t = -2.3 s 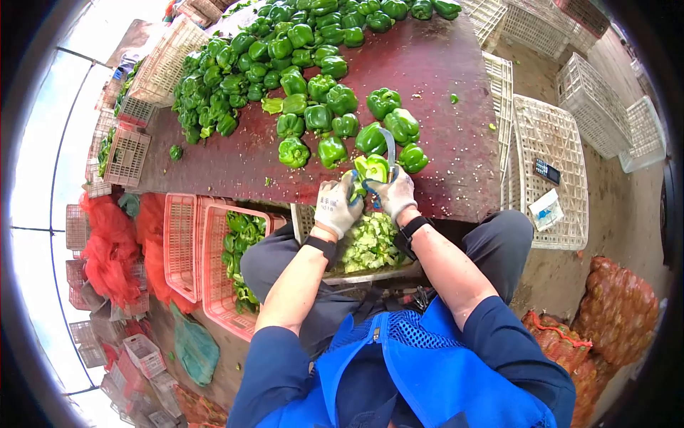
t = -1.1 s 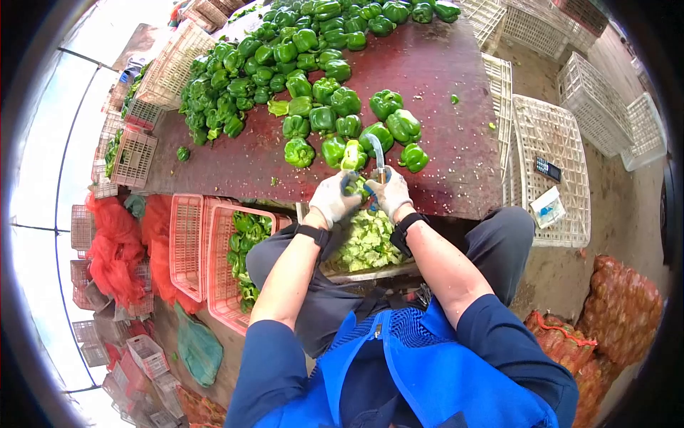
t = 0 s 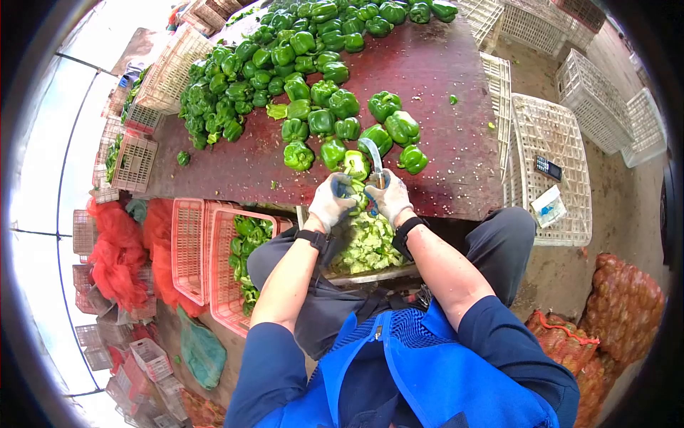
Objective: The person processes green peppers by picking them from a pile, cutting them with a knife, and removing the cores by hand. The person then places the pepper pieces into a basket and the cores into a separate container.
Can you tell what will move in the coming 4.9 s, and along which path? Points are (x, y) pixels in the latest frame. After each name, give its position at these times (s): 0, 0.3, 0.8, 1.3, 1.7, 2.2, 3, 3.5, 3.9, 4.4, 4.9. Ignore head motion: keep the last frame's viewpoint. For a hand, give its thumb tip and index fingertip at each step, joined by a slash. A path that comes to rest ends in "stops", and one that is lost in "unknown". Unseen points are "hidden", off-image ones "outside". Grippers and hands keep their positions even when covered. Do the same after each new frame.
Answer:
curved knife: (376, 159) (377, 160) (380, 159) (383, 158) (386, 157) (387, 162) (417, 163) (387, 176) (408, 165) (415, 162) (396, 172)
green pepper half: (358, 190) (356, 196) (318, 195) hidden hidden hidden hidden hidden hidden hidden hidden
green pepper half: (356, 165) (356, 165) (356, 165) (356, 165) (359, 162) (381, 192) (396, 193) (369, 208) (234, 230) hidden hidden
green bell pepper: (375, 140) (375, 140) (375, 140) (375, 140) (375, 140) (375, 140) (375, 140) (375, 140) (375, 140) (380, 137) (366, 174)
left hand: (354, 200)/(348, 180) (352, 221)/(351, 197) (312, 199)/(308, 185) (326, 184)/(319, 172) (367, 173)/(360, 167) (382, 211)/(381, 196) (383, 233)/(379, 221) (356, 211)/(354, 199) (231, 229)/(227, 227) (378, 143)/(365, 117) (369, 185)/(360, 173)
right hand: (367, 189)/(373, 179) (369, 189)/(375, 179) (369, 187)/(374, 179) (372, 182)/(375, 177) (375, 181)/(376, 176) (379, 182)/(372, 176) (402, 181)/(395, 176) (385, 198)/(373, 194) (399, 185)/(396, 185) (407, 183)/(407, 182) (395, 192)/(399, 190)

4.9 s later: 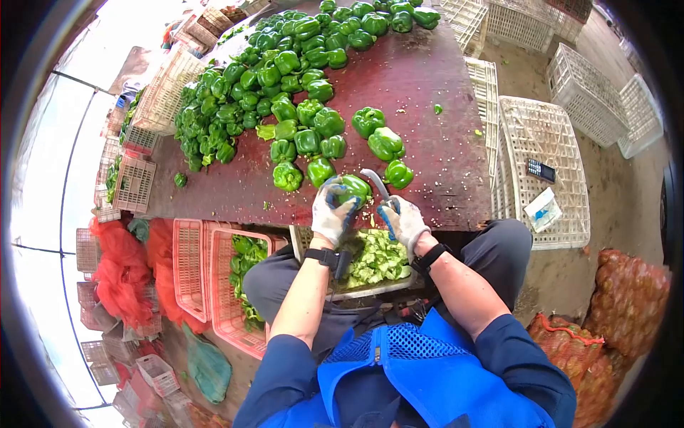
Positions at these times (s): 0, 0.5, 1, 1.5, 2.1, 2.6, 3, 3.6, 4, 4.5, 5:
curved knife: (382, 188) (375, 188) (373, 206) (385, 194) (376, 182) (384, 175) stops
green bell pepper: (352, 192) (359, 195) (356, 193) (348, 190) (370, 204) (364, 198) (363, 195) (360, 197) (355, 200) (361, 200) (360, 196)
left hand: (355, 203)/(345, 192) (367, 208)/(344, 175) (358, 206)/(339, 174) (360, 206)/(337, 176) (374, 221)/(357, 186) (359, 210)/(341, 183) (386, 216)/(375, 189) (372, 208)/(370, 191) (327, 212)/(329, 192) (350, 223)/(344, 200) (353, 226)/(342, 216)
right hand: (380, 208)/(386, 206) (377, 208)/(384, 204) (373, 223)/(382, 217) (391, 219)/(398, 215) (370, 211)/(383, 196) (380, 196)/(392, 200) (383, 199)/(393, 200) (382, 203)/(389, 204) (384, 201)/(389, 201) (378, 206)/(390, 199) (378, 205)/(390, 196)

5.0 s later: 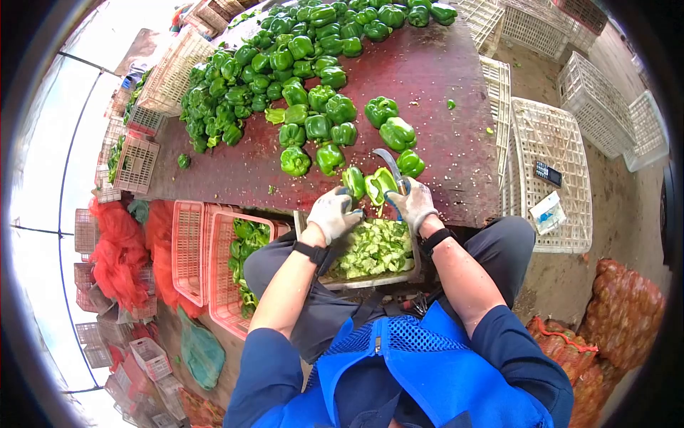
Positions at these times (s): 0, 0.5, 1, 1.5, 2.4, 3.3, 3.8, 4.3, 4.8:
curved knife: (393, 167) (389, 172) (412, 154) (411, 159) (396, 160) (414, 154) (397, 171) (399, 191) (400, 198)
green bell pepper: (369, 185) (373, 192) (246, 214) hidden hidden hidden hidden hidden hidden
split green bell pepper: (330, 157) (330, 157) (330, 157) (329, 157) (287, 208) hidden hidden hidden hidden
small green bell pepper: (409, 164) (409, 164) (409, 164) (409, 164) (409, 164) (395, 166) (381, 174) (380, 179) (370, 177)
left hand: (360, 214)/(350, 204) (372, 204)/(360, 181) (237, 215)/(233, 206) (332, 171)/(317, 145) (280, 201)/(293, 192) (396, 179)/(390, 150) (386, 182)/(369, 165) (361, 166)/(354, 163) (363, 164)/(362, 168)
right hand: (387, 195)/(399, 187) (386, 200)/(393, 188) (401, 181)/(403, 173) (401, 185)/(403, 178) (392, 191)/(392, 181) (408, 179)/(410, 168) (398, 195)/(406, 187) (406, 213)/(413, 206) (409, 221)/(415, 216)

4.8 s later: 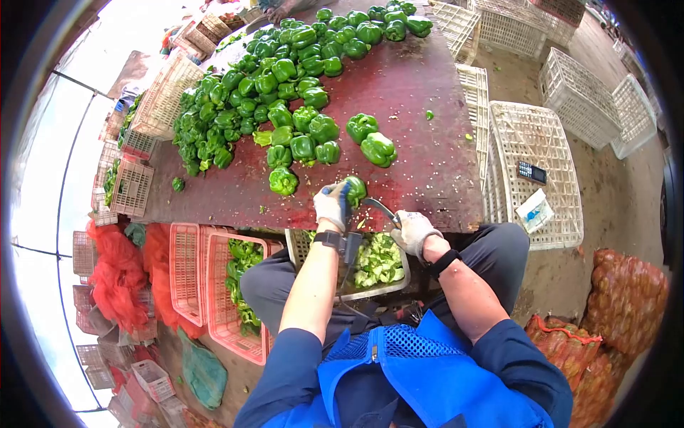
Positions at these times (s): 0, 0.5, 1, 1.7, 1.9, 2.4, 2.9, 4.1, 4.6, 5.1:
curved knife: (384, 210) (387, 181) (393, 177) (375, 183) (372, 182) (368, 186) (356, 197) (401, 172) stops
small green bell pepper: (354, 192) (374, 210) (378, 205) (364, 212) (361, 212) (361, 215) (358, 217) (381, 201) (391, 203) (387, 207)
left hand: (347, 180)/(345, 184) (362, 203)/(365, 199) (372, 224)/(368, 204) (360, 226)/(355, 207) (358, 226)/(356, 211) (351, 207)/(350, 203) (350, 213)/(348, 208) (364, 193)/(362, 184) (387, 195)/(383, 182) (374, 210)/(377, 203)
right hand: (393, 231)/(400, 226) (376, 209)/(379, 203) (378, 199)/(383, 198) (366, 210)/(374, 206) (365, 208)/(371, 206) (365, 217)/(372, 207) (359, 224)/(366, 207) (396, 200)/(400, 193) (399, 194)/(403, 182) (396, 196)/(400, 185)

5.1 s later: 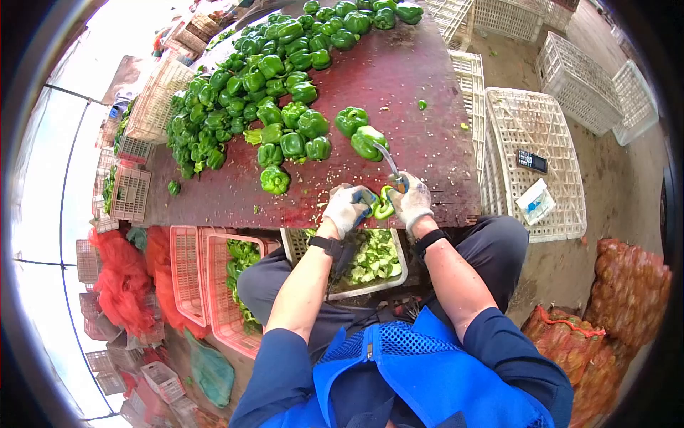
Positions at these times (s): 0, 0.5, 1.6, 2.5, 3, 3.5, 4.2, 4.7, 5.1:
curved knife: (391, 163) (388, 167) (378, 172) (251, 207) (280, 182) (398, 130) (395, 127) (402, 128) (408, 129)
small green bell pepper: (379, 203) (376, 200) (364, 213) (253, 264) hidden hidden hidden hidden hidden
left hand: (366, 206)/(369, 199) (363, 202)/(365, 195) (371, 215)/(365, 189) (244, 261)/(250, 240) (195, 304)/(194, 297) (374, 237)/(370, 222) (281, 248)/(278, 234) (314, 176)/(302, 166) (380, 154)/(370, 136)
right hand: (389, 191)/(393, 179) (387, 192)/(390, 180) (372, 201)/(370, 193) (252, 253)/(242, 238) (290, 220)/(286, 210) (390, 165)/(389, 160) (385, 157)/(387, 153) (399, 152)/(401, 147) (407, 150)/(406, 151)

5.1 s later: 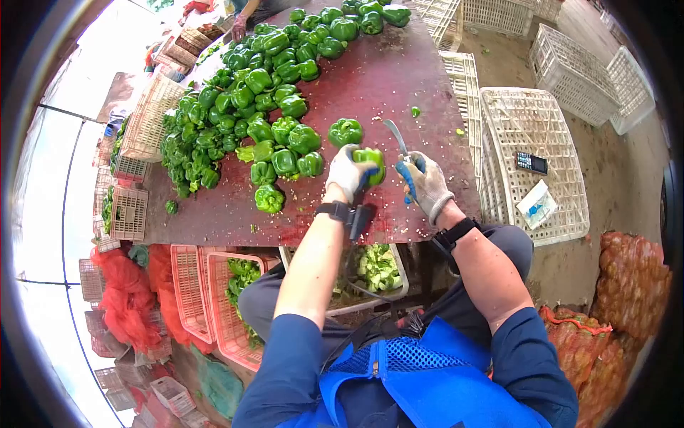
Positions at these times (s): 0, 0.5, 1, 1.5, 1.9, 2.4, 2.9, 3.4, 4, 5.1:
curved knife: (401, 141) (375, 177) (367, 188) (366, 187) (366, 188) (375, 212) (384, 186) (378, 175) (379, 176) (372, 176)
large pale-patched green pepper: (369, 166) (358, 199) (356, 200) (356, 195) (355, 193) (357, 196) (358, 198) (358, 202) (361, 200) (353, 202)
left hand: (374, 168)/(363, 149) (357, 202)/(338, 181) (361, 204)/(343, 185) (355, 196)/(340, 186) (358, 196)/(343, 187) (351, 197)/(339, 187) (350, 206)/(344, 182) (341, 205)/(338, 187) (375, 222)/(365, 194) (340, 228)/(341, 204)
right hand: (401, 163)/(400, 164) (381, 187)/(379, 190) (377, 197)/(376, 188) (375, 194)/(375, 184) (372, 195)/(377, 181) (379, 223)/(385, 203) (378, 214)/(390, 201) (374, 203)/(385, 194) (372, 205)/(382, 191) (368, 208)/(378, 191)

